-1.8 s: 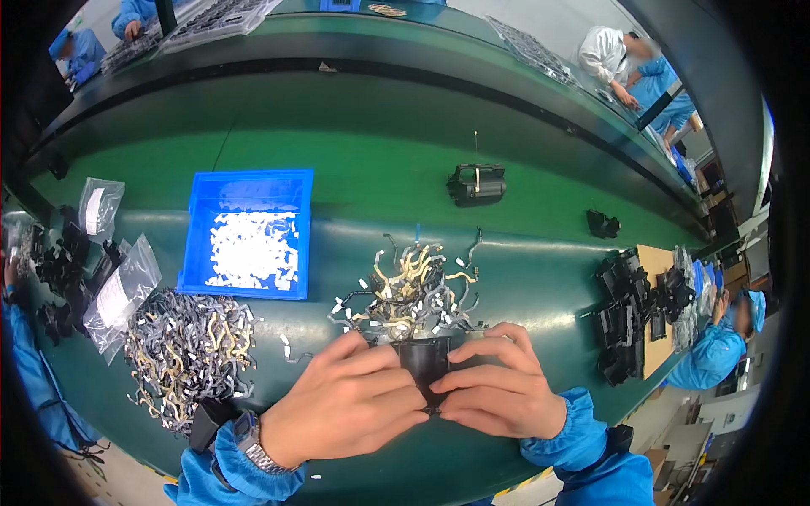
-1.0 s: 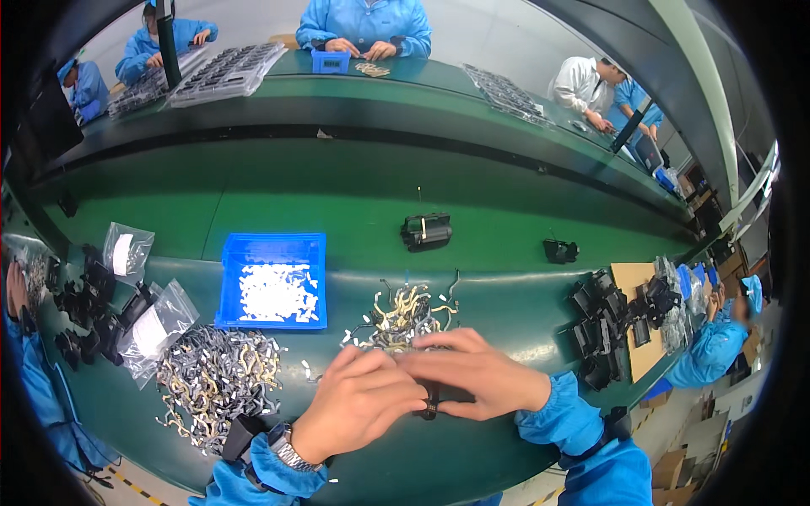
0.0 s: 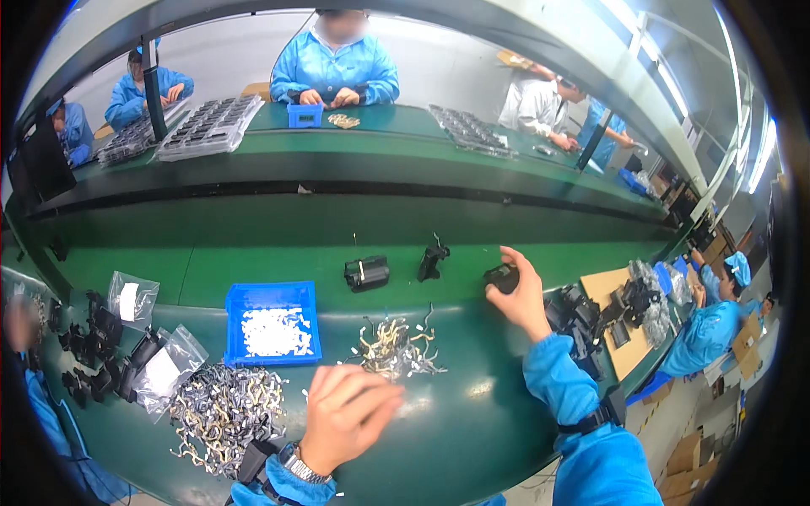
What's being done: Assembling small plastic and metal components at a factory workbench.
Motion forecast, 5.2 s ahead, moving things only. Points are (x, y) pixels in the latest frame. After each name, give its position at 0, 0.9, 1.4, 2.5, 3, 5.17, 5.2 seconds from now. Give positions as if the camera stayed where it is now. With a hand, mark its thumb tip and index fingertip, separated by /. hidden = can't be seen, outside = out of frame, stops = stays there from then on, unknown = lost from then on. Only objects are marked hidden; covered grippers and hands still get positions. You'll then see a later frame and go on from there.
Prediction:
black plastic housing: (502, 278) (423, 438) stops
small curved metal lever: hidden hidden hidden hidden (408, 386) (414, 411) (415, 413)
left hand: (399, 404)/(402, 394) (344, 384)/(357, 376) (363, 383)/(360, 364) (376, 390)/(381, 384) (398, 395)/(398, 388) (403, 417)/(406, 409) (404, 419)/(406, 411)
right hand: (486, 295)/(501, 250) (449, 436)/(392, 433) (441, 419)/(403, 410) (419, 377)/(420, 369) (416, 393)/(417, 386) (418, 414)/(419, 405) (418, 415)/(418, 406)

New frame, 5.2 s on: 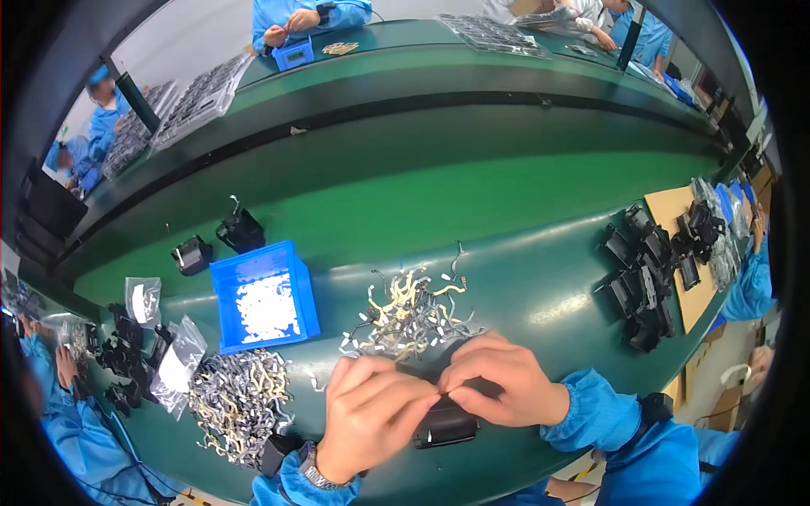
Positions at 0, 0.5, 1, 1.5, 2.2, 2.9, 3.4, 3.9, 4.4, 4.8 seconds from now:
black plastic housing: (445, 425) (451, 423) (445, 423) (445, 420) (447, 420) (457, 411) (457, 410) (458, 401) (444, 390) (428, 385)
small curved metal lever: (443, 393) (450, 418) (457, 442) (460, 439) (451, 431) hidden hidden hidden hidden hidden
left hand: (431, 399)/(431, 392) (428, 452)/(454, 409) (437, 447)/(458, 405) (438, 447)/(459, 405) (453, 442)/(461, 398) (429, 423)/(429, 417) (426, 415)/(427, 409) (417, 400)/(423, 392) (444, 426)/(443, 411) (440, 421)/(444, 410)
right hand: (447, 395)/(446, 386) (492, 431)/(485, 428) (490, 440)/(477, 440) (491, 440)/(477, 439) (468, 438)/(454, 435) (462, 430)/(446, 399) (455, 431)/(438, 391) (471, 423)/(442, 386) (468, 425)/(445, 398) (465, 422)/(468, 412)

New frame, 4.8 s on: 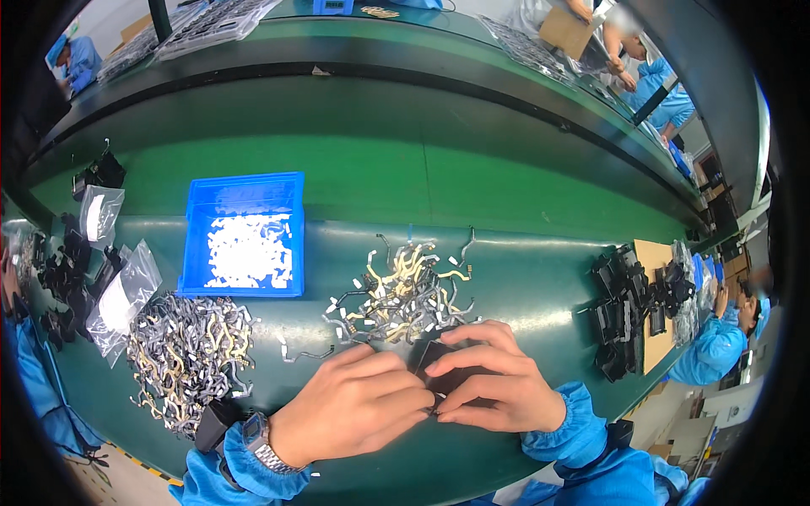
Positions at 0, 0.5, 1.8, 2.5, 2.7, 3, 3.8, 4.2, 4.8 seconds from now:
black plastic housing: (443, 373) (434, 376) (491, 441) (555, 155) stops
black plastic housing: hidden hidden hidden hidden hidden (588, 264) (430, 412) (445, 416) (452, 415)
left hand: (415, 414)/(424, 403) (420, 416)/(428, 405) (431, 399)/(447, 382) (417, 390)/(419, 378) (422, 389)/(425, 378) (413, 392)/(418, 380) (353, 347)/(361, 337) (373, 352)/(373, 323) (370, 336)/(372, 330)
right hand: (442, 419)/(449, 409) (444, 421)/(449, 410) (463, 383)/(444, 333) (515, 225)/(542, 176) (578, 254)/(587, 226) (576, 274)/(578, 250) (466, 444)/(442, 452) (462, 436)/(447, 437) (452, 409)/(445, 408)

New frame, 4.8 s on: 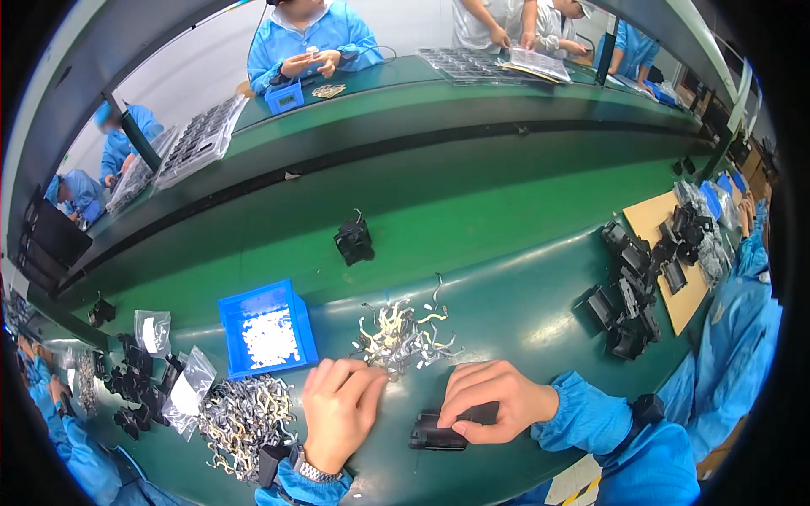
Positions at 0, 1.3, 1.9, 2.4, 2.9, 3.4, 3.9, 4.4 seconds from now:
left hand: (381, 380)/(380, 376) (407, 385)/(401, 370) (416, 386)/(410, 379) (410, 385)/(406, 381) (415, 388)/(408, 382) (411, 387)/(408, 380) (296, 366)/(296, 364) (357, 392)/(359, 375)
right hand: (454, 426)/(444, 426) (445, 335)/(447, 325) (422, 369)/(417, 362) (418, 374)/(418, 368) (426, 380)/(426, 369) (425, 386)/(427, 374) (425, 388)/(426, 377) (446, 386)/(436, 380)

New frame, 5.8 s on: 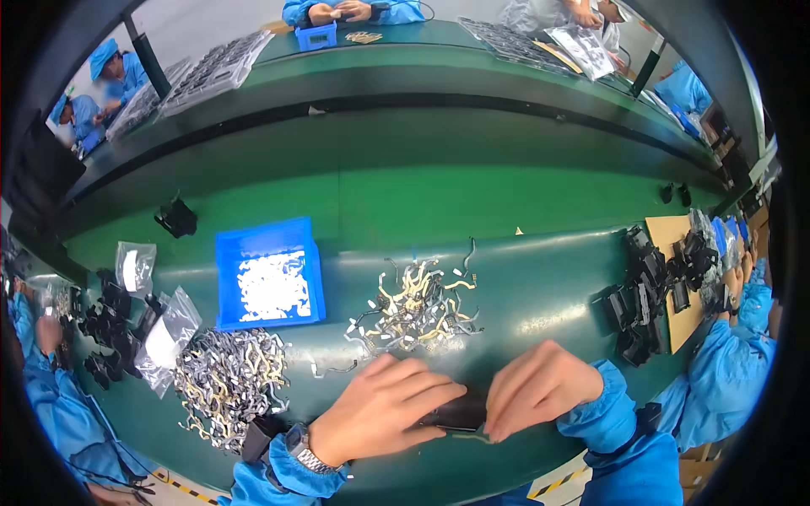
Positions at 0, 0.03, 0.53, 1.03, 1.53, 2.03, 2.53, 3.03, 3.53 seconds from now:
small curved metal lever: (471, 436) (469, 443) (465, 424) (459, 422) (449, 418) hidden hidden hidden hidden
left hand: (443, 435)/(460, 390) (444, 434)/(460, 390) (451, 429)/(465, 384) (451, 430)/(465, 385) (446, 429)/(465, 384) (431, 415)/(438, 390) (425, 410)/(422, 408) (420, 407)/(420, 406) (416, 404)/(419, 405)
right hand: (504, 431)/(497, 431) (502, 433)/(494, 433) (500, 425)/(483, 424) (489, 433)/(476, 431) (469, 433)/(457, 430) (461, 419)/(458, 409) (456, 430)/(442, 392) (454, 424)/(440, 379) (453, 434)/(435, 386)

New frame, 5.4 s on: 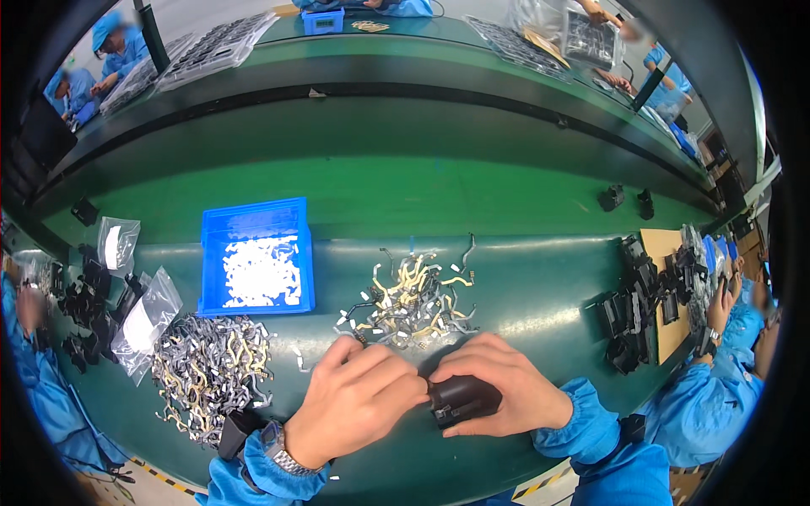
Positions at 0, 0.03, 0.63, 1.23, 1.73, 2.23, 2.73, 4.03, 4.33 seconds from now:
black plastic housing: (463, 400) (462, 400) (461, 397) (451, 375) (444, 375) (449, 382) (475, 176) (432, 162) (432, 162)
black plastic housing: (611, 197) (611, 197) (611, 197) (611, 197) (611, 197) (611, 197) (611, 197) (489, 396) (492, 413)
left hand: (416, 398)/(414, 391) (415, 397)/(413, 390) (428, 408)/(435, 392) (430, 415)/(432, 402) (431, 415)/(433, 404) (429, 397)/(434, 383) (425, 383)/(436, 369) (400, 375)/(398, 366) (369, 346)/(365, 345)
right hand: (447, 434)/(434, 380) (447, 433)/(434, 379) (452, 422)/(436, 374) (450, 420)/(452, 406) (450, 425)/(460, 416) (468, 393)/(444, 364) (444, 193)/(478, 158) (458, 435)/(429, 372) (469, 484)/(425, 390)

